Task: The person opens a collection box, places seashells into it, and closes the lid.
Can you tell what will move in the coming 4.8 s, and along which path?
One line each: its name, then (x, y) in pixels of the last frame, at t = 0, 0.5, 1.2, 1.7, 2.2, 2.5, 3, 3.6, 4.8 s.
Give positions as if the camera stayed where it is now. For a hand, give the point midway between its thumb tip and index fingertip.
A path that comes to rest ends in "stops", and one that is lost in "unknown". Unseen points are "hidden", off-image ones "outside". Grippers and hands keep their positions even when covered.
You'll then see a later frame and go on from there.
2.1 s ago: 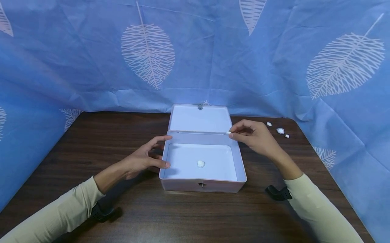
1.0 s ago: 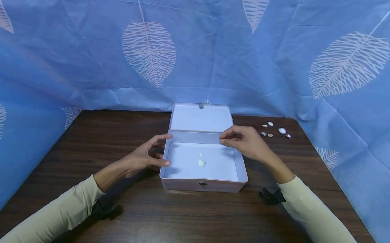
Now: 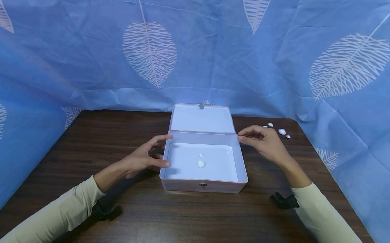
white seashell with brown inside: (270, 136) (270, 136) (270, 136) (270, 136) (270, 136) (270, 136) (269, 137) (270, 135) (260, 138)
right hand: (243, 137) (254, 136) (270, 136) (277, 135) (278, 135) (276, 135) (275, 137) (276, 136) (267, 137)

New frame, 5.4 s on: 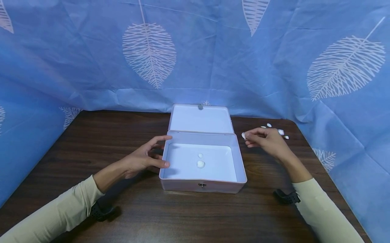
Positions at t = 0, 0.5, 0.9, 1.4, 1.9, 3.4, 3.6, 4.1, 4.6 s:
white seashell with brown inside: (244, 136) (235, 133) (226, 133) (217, 137) (203, 159) stops
right hand: (250, 135) (241, 132) (233, 133) (223, 136) (220, 138) (257, 130) (260, 129) (259, 130) (256, 133)

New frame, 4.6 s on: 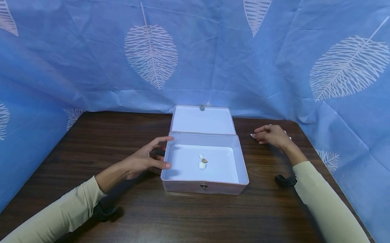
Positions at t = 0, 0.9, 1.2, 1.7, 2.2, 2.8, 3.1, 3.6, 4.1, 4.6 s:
small white seashell: (252, 135) (252, 135) (252, 135) (252, 136) (248, 137) (245, 136) (244, 133) (234, 133) (221, 141) (225, 160)
right hand: (258, 134) (257, 136) (256, 137) (256, 136) (253, 137) (249, 137) (247, 134) (239, 134) (226, 142) (225, 144)

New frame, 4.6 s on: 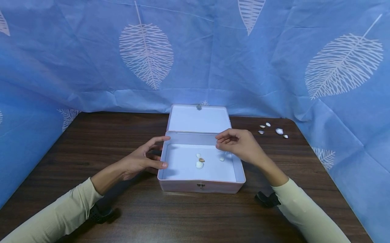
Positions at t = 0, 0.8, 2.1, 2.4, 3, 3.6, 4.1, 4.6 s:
purplish white seashell: (261, 132) (261, 132) (261, 132) (261, 132) (260, 132) (259, 132) (256, 131) (248, 131)
right hand: (221, 143) (241, 138) (268, 130) (267, 132) (266, 133) (264, 133) (261, 131) (252, 132)

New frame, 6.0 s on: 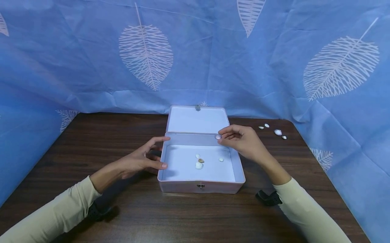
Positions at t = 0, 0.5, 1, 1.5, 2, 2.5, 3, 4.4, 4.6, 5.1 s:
purplish white seashell: (218, 137) (203, 155) stops
right hand: (223, 138) (218, 141) (229, 138) (250, 135) (271, 131) (284, 132) (289, 132) (288, 137) stops

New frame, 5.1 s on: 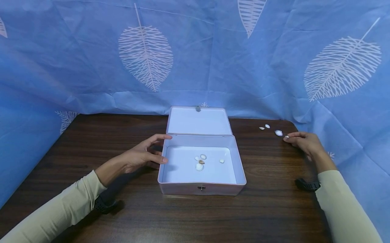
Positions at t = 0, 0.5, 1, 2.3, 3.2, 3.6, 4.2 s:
small white seashell: (287, 136) (286, 135) (279, 134) (240, 135) (220, 139) (210, 161) (210, 161)
right hand: (290, 137) (289, 135) (281, 134) (243, 135) (224, 141) (222, 144) (230, 139)

